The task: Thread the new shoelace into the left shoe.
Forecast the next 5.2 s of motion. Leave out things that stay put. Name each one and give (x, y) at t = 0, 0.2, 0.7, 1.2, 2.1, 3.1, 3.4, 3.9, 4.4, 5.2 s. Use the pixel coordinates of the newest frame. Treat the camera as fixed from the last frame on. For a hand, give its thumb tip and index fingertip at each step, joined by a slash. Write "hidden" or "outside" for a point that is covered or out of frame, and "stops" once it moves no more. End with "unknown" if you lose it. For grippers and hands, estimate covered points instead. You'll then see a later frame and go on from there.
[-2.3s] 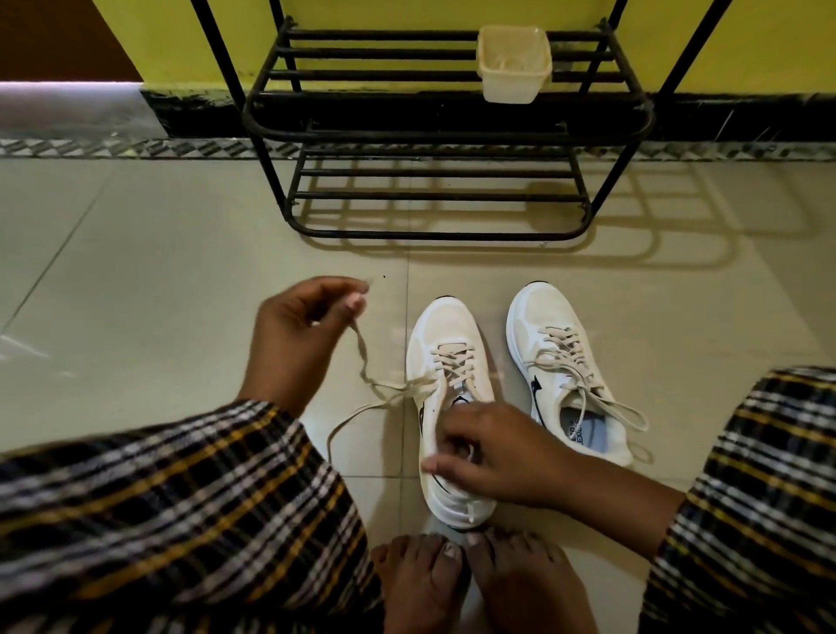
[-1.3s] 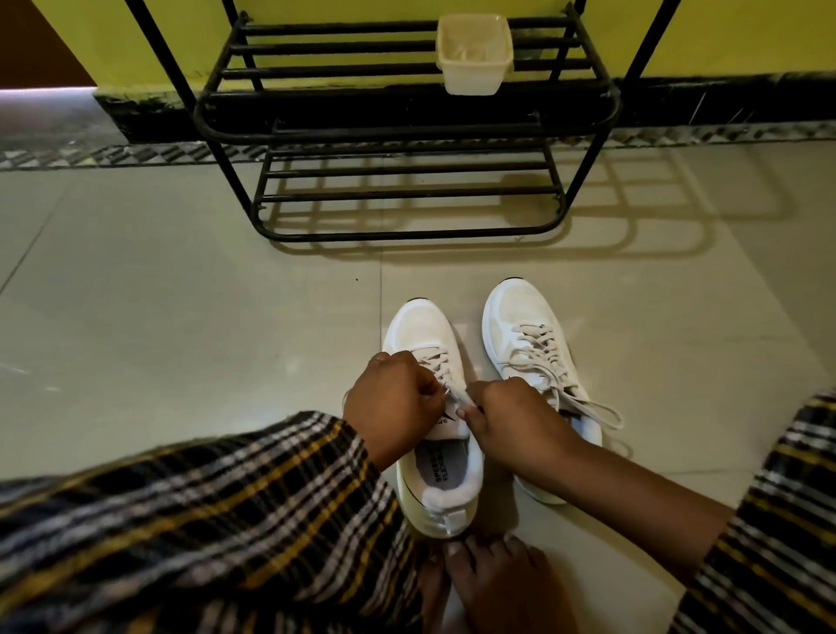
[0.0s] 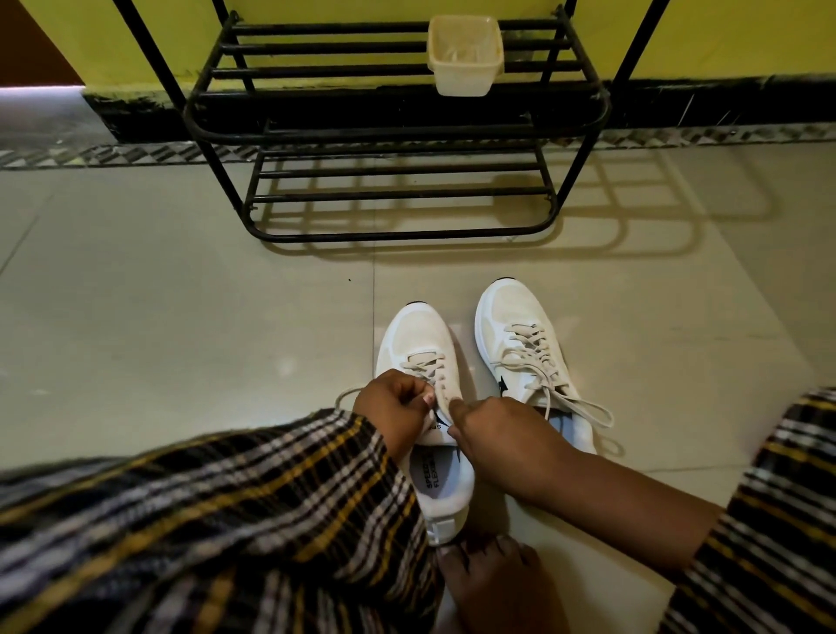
off-white shoelace: (426, 370) (428, 370) (423, 381) (419, 387) (428, 390) (430, 387) (436, 387) (434, 383) (422, 377) (421, 374)
left hand: (429, 386)/(430, 397) (434, 403)/(433, 412) (435, 418)/(437, 392) (438, 457)/(363, 387) (434, 454)/(360, 376) (442, 454)/(395, 379) (439, 454)/(394, 382) (425, 412)/(420, 408) (391, 412)/(405, 425) (399, 408)/(409, 421)
right hand: (447, 416)/(446, 396) (449, 415)/(450, 402) (436, 411)/(446, 399) (458, 380)/(453, 390) (472, 396)/(489, 416) (475, 359)/(487, 385) (490, 333)/(495, 333) (492, 314)/(468, 301) (440, 374)/(430, 376) (416, 404)/(421, 409)

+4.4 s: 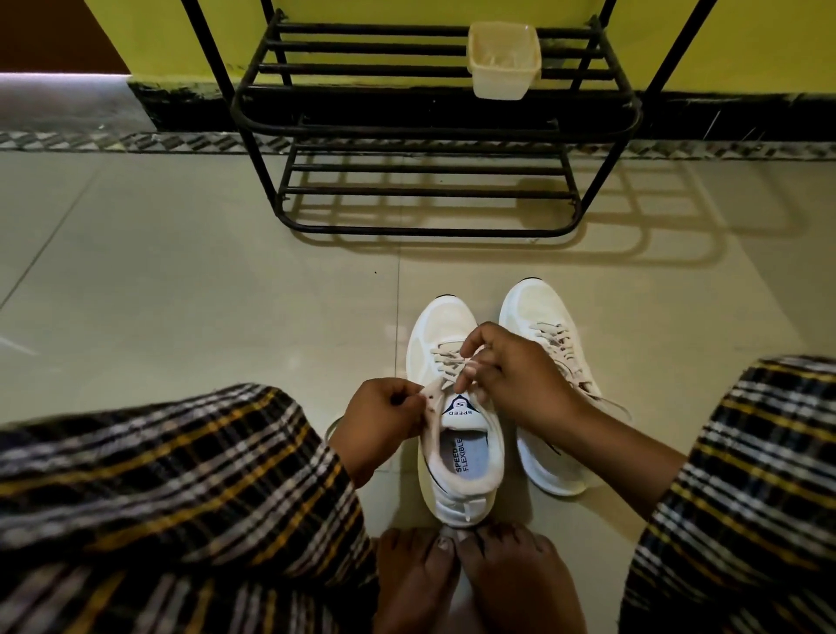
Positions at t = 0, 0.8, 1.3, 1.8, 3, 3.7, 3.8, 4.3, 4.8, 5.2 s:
white sneaker: (452, 410) (447, 412) (446, 411) (451, 410) (457, 417) (453, 414) (448, 414) (449, 415) (446, 405) (447, 426)
off-white shoelace: (451, 365) (447, 363) (448, 361) (454, 376) (459, 379) (432, 386) (425, 388) (431, 388) (425, 385) (416, 389)
left hand: (417, 398)/(430, 410) (426, 394)/(435, 407) (429, 395)/(433, 403) (417, 376)/(420, 393) (432, 377)/(421, 380) (299, 297)/(285, 301) (286, 288)/(283, 305) (408, 544)/(403, 567) (340, 358)/(341, 338) (380, 382)/(385, 384)
right hand: (467, 363)/(459, 363) (442, 391)/(446, 396) (443, 394)/(446, 405) (434, 507)/(444, 490) (448, 500)/(437, 482) (447, 497)/(438, 480) (447, 499)/(440, 480) (448, 501)/(441, 482) (409, 455)/(414, 435) (421, 400)/(424, 409)

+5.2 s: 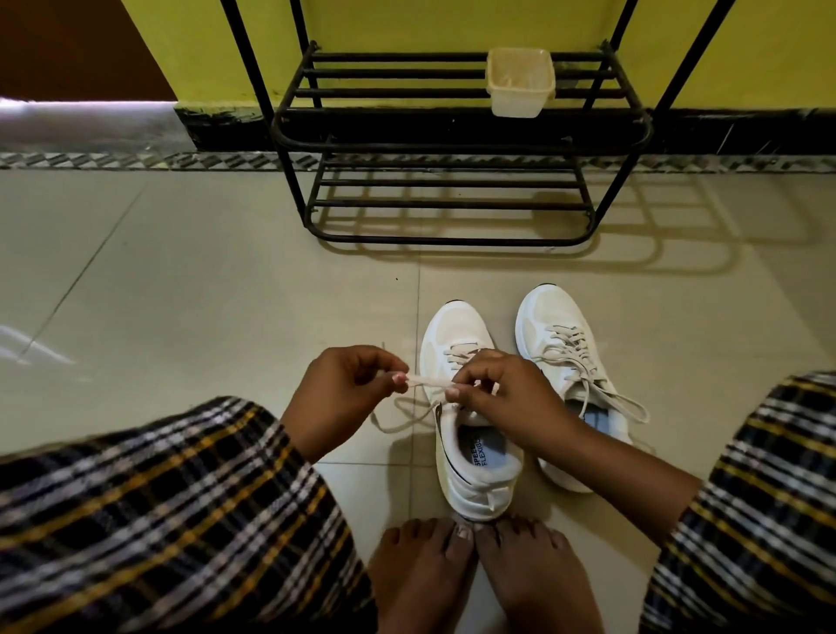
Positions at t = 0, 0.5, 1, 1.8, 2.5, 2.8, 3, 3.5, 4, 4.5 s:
white sneaker: (464, 416) (464, 416) (473, 404) (484, 415) (483, 415) (485, 415) (486, 415) (481, 413) (480, 414) (468, 411)
off-white shoelace: (438, 380) (449, 374) (459, 370) (475, 359) (475, 359) (475, 359) (478, 358) (472, 360) (475, 366) (471, 380)
left hand: (404, 373)/(409, 375) (447, 388)/(452, 369) (443, 330)/(459, 331) (476, 386)/(472, 396) (487, 396)/(482, 401) (489, 384)/(484, 393) (473, 424)/(468, 425) (486, 381)/(479, 394) (484, 398)/(483, 389) (466, 439)/(407, 384)
right hand: (442, 391)/(445, 399) (457, 380)/(453, 389) (481, 401)/(503, 399) (499, 388)/(503, 403) (496, 387)/(504, 396) (495, 386)/(501, 395) (494, 386)/(500, 392) (489, 392)/(497, 392) (501, 385)/(490, 380) (527, 347)/(521, 354)

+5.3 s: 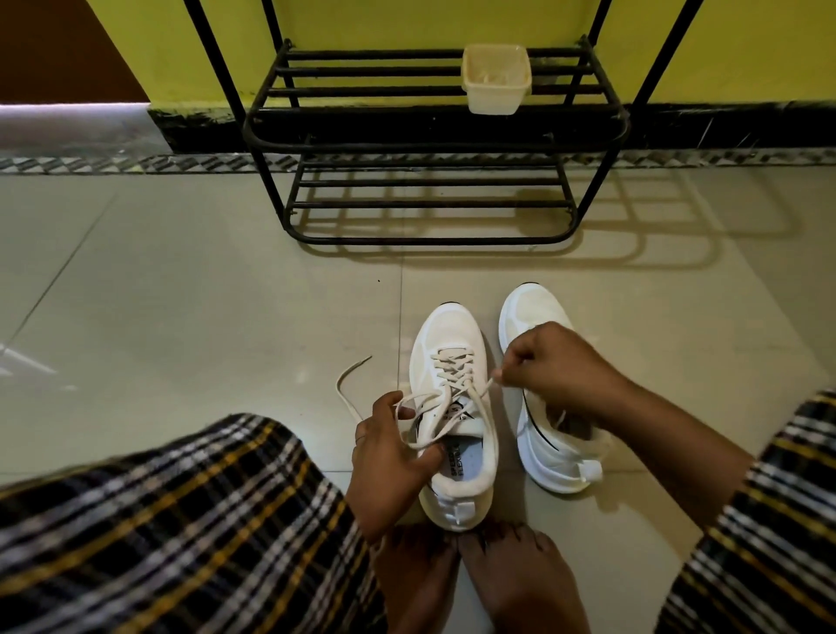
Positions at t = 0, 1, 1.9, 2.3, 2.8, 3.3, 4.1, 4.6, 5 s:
off-white shoelace: (452, 388) (456, 383) (454, 381) (449, 377) (440, 374) (436, 371) (443, 370) (431, 386) (445, 387)
left hand: (439, 446)/(406, 392) (441, 442)/(436, 394) (435, 414)/(439, 414) (421, 413)/(429, 420) (425, 416)/(434, 414) (426, 416)/(435, 410) (424, 411)/(430, 413) (309, 307)/(324, 311) (400, 393)/(409, 412)
right hand: (492, 370)/(507, 384) (526, 297)/(534, 315) (502, 329)/(496, 323) (486, 366)/(479, 361) (446, 411)/(436, 392) (447, 409)/(438, 395) (428, 429)/(441, 419) (447, 502)/(421, 462) (444, 505)/(416, 467)

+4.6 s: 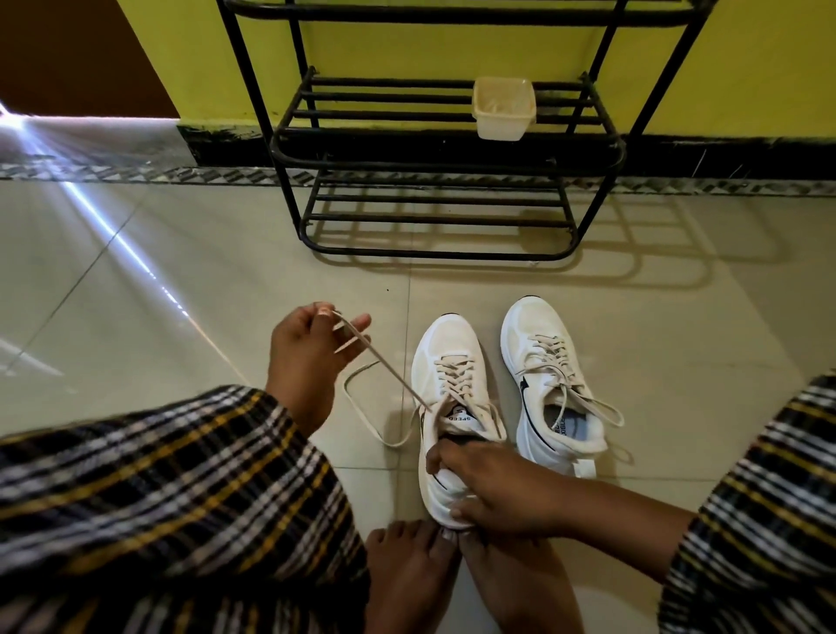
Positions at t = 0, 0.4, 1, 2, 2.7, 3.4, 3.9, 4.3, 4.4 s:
white sneaker: (456, 416) (456, 416) (452, 415) (458, 396) (456, 418) stops
off-white shoelace: (438, 383) (450, 386) (440, 395) (418, 374) (450, 388) (458, 378) stops
left hand: (329, 307)/(343, 310) (408, 391)/(415, 408) (389, 430)/(377, 435) (438, 362)/(454, 347) (405, 379)/(388, 380) (461, 397)/(468, 399) (454, 398)/(460, 409) (463, 405)/(469, 403) (459, 405)/(470, 397)
right hand: (449, 494)/(426, 456) (446, 497)/(420, 461) (445, 497)/(419, 467) (420, 454)/(409, 410) (492, 388)/(484, 410) (483, 388)/(484, 391) (465, 434)/(492, 426) (477, 422)/(491, 426) (478, 424)/(491, 427)

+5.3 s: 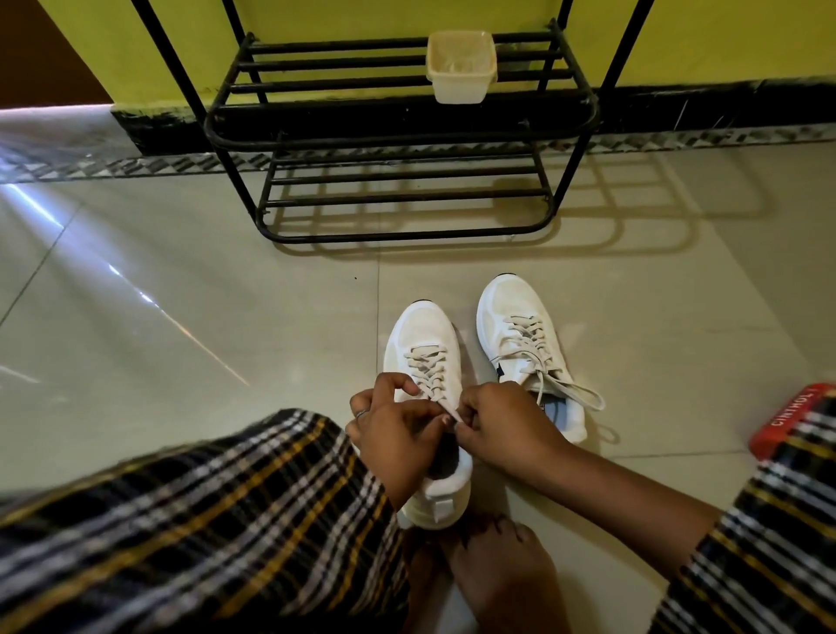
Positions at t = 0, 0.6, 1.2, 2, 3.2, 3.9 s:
white sneaker: (434, 412) (425, 413) (423, 417) (421, 418) (416, 425) (417, 428)
off-white shoelace: (430, 375) (424, 388) (420, 397) (425, 387) (415, 382) (417, 390)
left hand: (455, 412)/(458, 420) (411, 442)/(386, 392) (411, 448)/(399, 427) (389, 421)/(376, 460) (401, 391)/(421, 375) (413, 404)/(416, 392)
right hand: (447, 420)/(463, 422) (452, 396)/(454, 400) (456, 377)/(465, 371) (452, 406)/(477, 442) (407, 398)/(398, 410) (406, 416)/(411, 419)

